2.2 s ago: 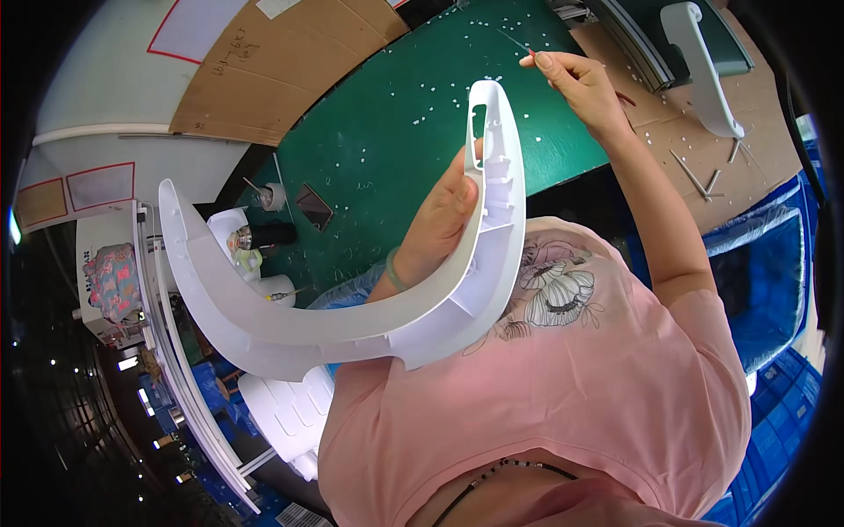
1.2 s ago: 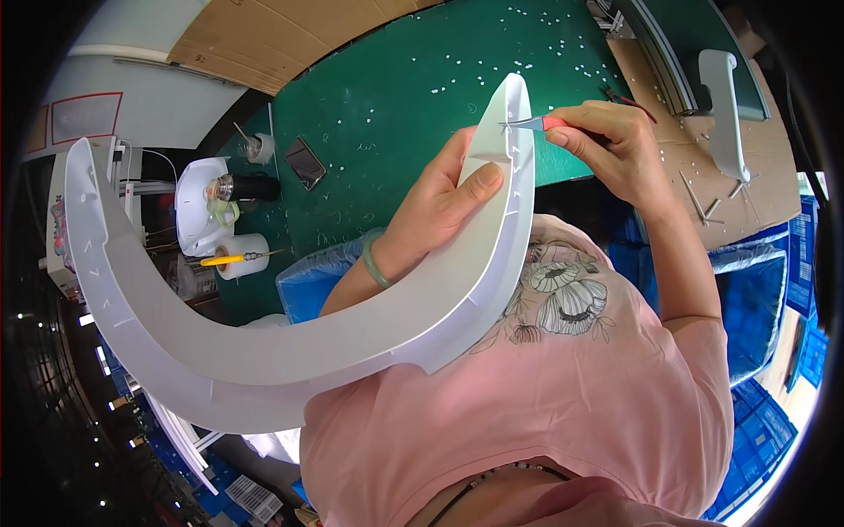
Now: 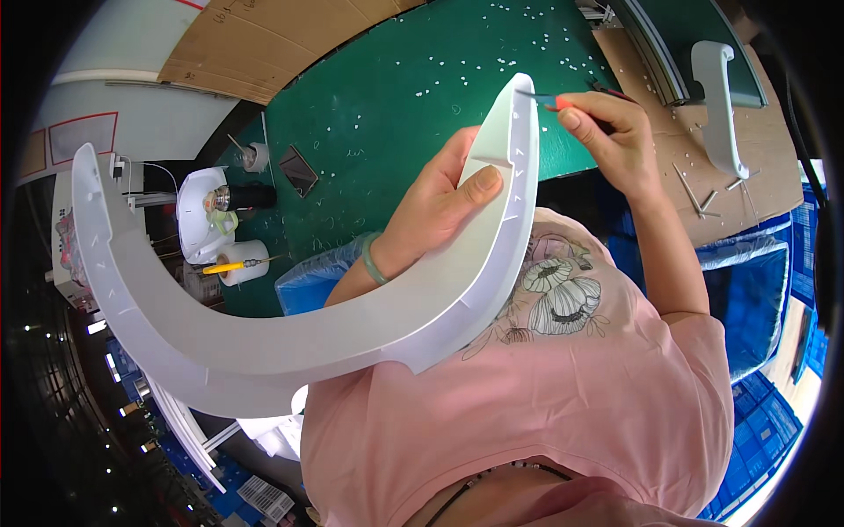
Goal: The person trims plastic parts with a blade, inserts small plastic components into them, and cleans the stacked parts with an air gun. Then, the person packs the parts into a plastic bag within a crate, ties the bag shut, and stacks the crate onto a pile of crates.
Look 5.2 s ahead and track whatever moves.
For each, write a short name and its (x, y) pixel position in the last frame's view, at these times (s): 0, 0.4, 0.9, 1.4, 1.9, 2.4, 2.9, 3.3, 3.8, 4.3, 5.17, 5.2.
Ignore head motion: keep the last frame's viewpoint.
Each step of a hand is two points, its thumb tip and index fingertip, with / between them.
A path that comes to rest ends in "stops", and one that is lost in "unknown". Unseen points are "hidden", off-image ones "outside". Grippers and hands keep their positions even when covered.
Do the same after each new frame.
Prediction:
white curved plastic part: (290, 358) (286, 361) (279, 367) (298, 335) (350, 314) (367, 397) (364, 400) (348, 373) (458, 219) (493, 128) (454, 156) (454, 156)
red-handled trimming knife: (558, 101) (568, 66) (554, 72) (533, 160) (617, 212) (679, 213) (693, 252) (671, 218) (604, 206) (688, 293) (668, 309) (667, 309)
left hand: (497, 166)/(508, 141) (502, 174)/(511, 149) (469, 200)/(485, 162) (467, 225)/(495, 191) (561, 263)/(576, 251) (600, 310)/(608, 282) (605, 320)/(613, 291) (589, 295)/(598, 276) (415, 232)/(443, 179) (479, 146)/(462, 106) (339, 219)/(342, 223) (334, 225)/(336, 229)
right hand: (563, 111)/(559, 98) (570, 82)/(569, 80) (551, 84)/(552, 93) (533, 167)/(538, 158) (598, 222)/(577, 210) (651, 211)/(636, 217) (667, 261)/(661, 248) (660, 219)/(632, 218) (595, 210)/(580, 212) (680, 286)/(668, 283) (665, 316)/(669, 314) (664, 316)/(669, 314)

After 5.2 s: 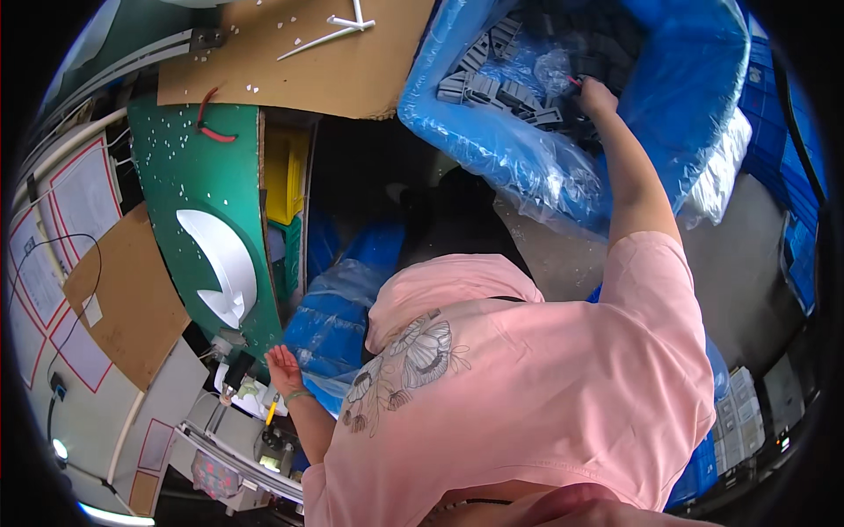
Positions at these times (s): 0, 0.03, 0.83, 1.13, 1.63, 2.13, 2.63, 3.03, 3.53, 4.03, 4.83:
white curved plastic part: (228, 261) (228, 261) (228, 261) (228, 261) (228, 261) (228, 261) (228, 261) (259, 268) (261, 267) (261, 276) (227, 343)
red-handled trimming knife: (576, 82) (575, 84) (293, 268) (225, 305) (194, 270) (178, 180) (201, 191) (209, 172) (214, 169) (212, 178) (156, 241)
grey plastic insert: hidden hidden (271, 283) (246, 328) (209, 268) (194, 185) (200, 189) (211, 176) (218, 173) (214, 183) (185, 257)
grey plastic insert: hidden hidden hidden hidden hidden hidden (245, 369) (222, 318) (221, 287) (231, 288) (223, 336)
left hand: (262, 350)/(271, 344) (264, 355)/(273, 349) (241, 296)/(260, 268) (231, 353)/(234, 331) (359, 346)/(366, 345) (398, 318)/(403, 326) (244, 371)/(244, 368) (214, 322)/(221, 315) (220, 282)/(227, 290) (221, 292)/(230, 281) (193, 268)/(166, 260)
right hand: (580, 93)/(584, 85) (578, 95)/(583, 85) (303, 259)/(263, 272) (253, 323)/(234, 298) (203, 276)/(209, 263) (184, 206)/(187, 168) (203, 201)/(199, 175) (213, 195)/(218, 166) (219, 189)/(223, 164) (210, 197)/(219, 174) (168, 260)/(179, 240)

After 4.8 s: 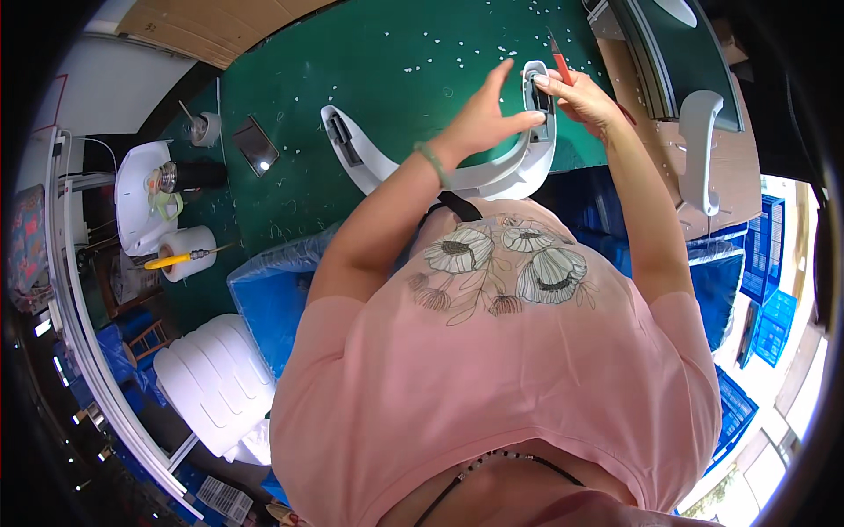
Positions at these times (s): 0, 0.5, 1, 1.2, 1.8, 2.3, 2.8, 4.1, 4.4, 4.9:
white curved plastic part: (462, 182) (467, 212) (485, 162) (584, 112) (485, 239) (162, 360) (189, 399) hidden hidden hidden
red-handled trimming knife: (562, 66) (563, 89) (603, 161) (641, 185) (575, 102) hidden hidden hidden hidden hidden
grey plastic insert: (538, 100) (535, 115) (583, 174) hidden hidden hidden hidden hidden hidden hidden
grey plastic insert: (343, 138) (339, 163) hidden hidden hidden hidden hidden hidden hidden hidden
yellow air gun: (169, 261) (169, 261) (169, 261) (169, 261) (169, 261) (169, 261) (169, 261) (247, 326) (239, 288) (210, 334)
left hand: (530, 112)/(508, 56) (545, 124)/(530, 80) (461, 155)/(469, 127) (548, 180)/(533, 151) (475, 261)/(449, 240) (185, 430)/(167, 434) (160, 402)/(159, 403) (176, 433)/(181, 429) (173, 425)/(176, 420) (177, 433)/(176, 423)
right hand: (540, 77)/(537, 84) (540, 102)/(535, 103) (593, 155)/(580, 168) (627, 177)/(609, 178) (570, 105)/(572, 92) (382, 162)/(369, 151) (225, 176)/(222, 174) (245, 323)/(242, 300) (236, 290)/(240, 261) (217, 334)/(224, 305)

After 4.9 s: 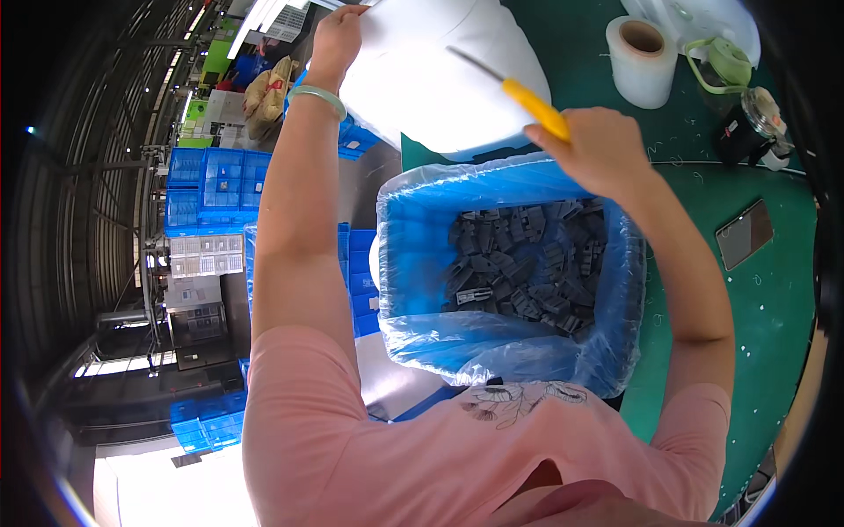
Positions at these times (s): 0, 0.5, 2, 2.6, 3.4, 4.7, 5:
yellow air gun: (535, 108) (594, 305) (563, 292) (563, 292) (563, 292) (563, 292) (538, 305)
stack of white curved plastic parts: (442, 76) (455, 58) (450, 81) (437, 87) (436, 83) hidden (436, 101)
left hand: (350, 14)/(367, 7) (334, 15)/(349, 6) (349, 6)/(363, 1) outside/(384, 3) outside/(384, 5) unknown
right hand: (540, 138)/(580, 148) (612, 293)/(620, 272) unknown

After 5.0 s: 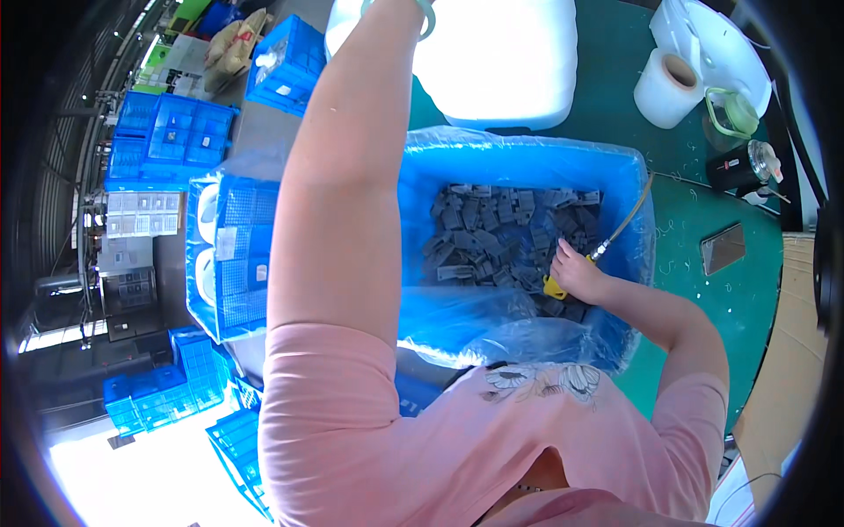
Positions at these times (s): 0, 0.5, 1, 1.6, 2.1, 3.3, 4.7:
yellow air gun: (558, 283) (654, 103) (697, 180) (720, 176) (669, 113) (651, 138) (666, 200)
stack of white curved plastic parts: (494, 59) (489, 47) (519, 45) (482, 29) (487, 16) (471, 28) (482, 60)
right hand: (562, 271)/(558, 259) (623, 124)/(632, 117) (663, 189)/(675, 188) (690, 199)/(698, 188) (633, 133)/(641, 148) (634, 155)/(643, 140) (675, 210)/(680, 200)

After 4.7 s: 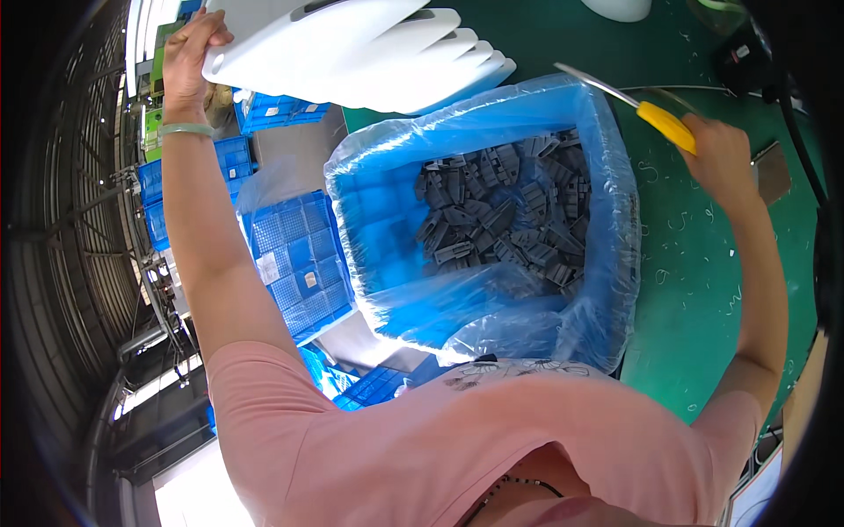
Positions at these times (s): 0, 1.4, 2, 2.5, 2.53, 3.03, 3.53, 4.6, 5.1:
yellow air gun: (666, 126) outside outside outside outside outside outside outside hidden
stack of white curved plastic parts: (356, 50) (340, 24) (407, 3) (353, 16) (278, 91) (283, 279) (232, 275) (261, 63) (303, 51)
left hand: (216, 15)/(221, 27) (234, 5)/(245, 22) (392, 50)/(416, 51) (309, 95)/(340, 66) (293, 117)/(320, 83) (294, 310)/(306, 285) (267, 267)/(276, 243) (366, 72)/(374, 46) (336, 62)/(360, 54)
right hand: (685, 138)/(689, 122) outside (234, 10)/outside unknown

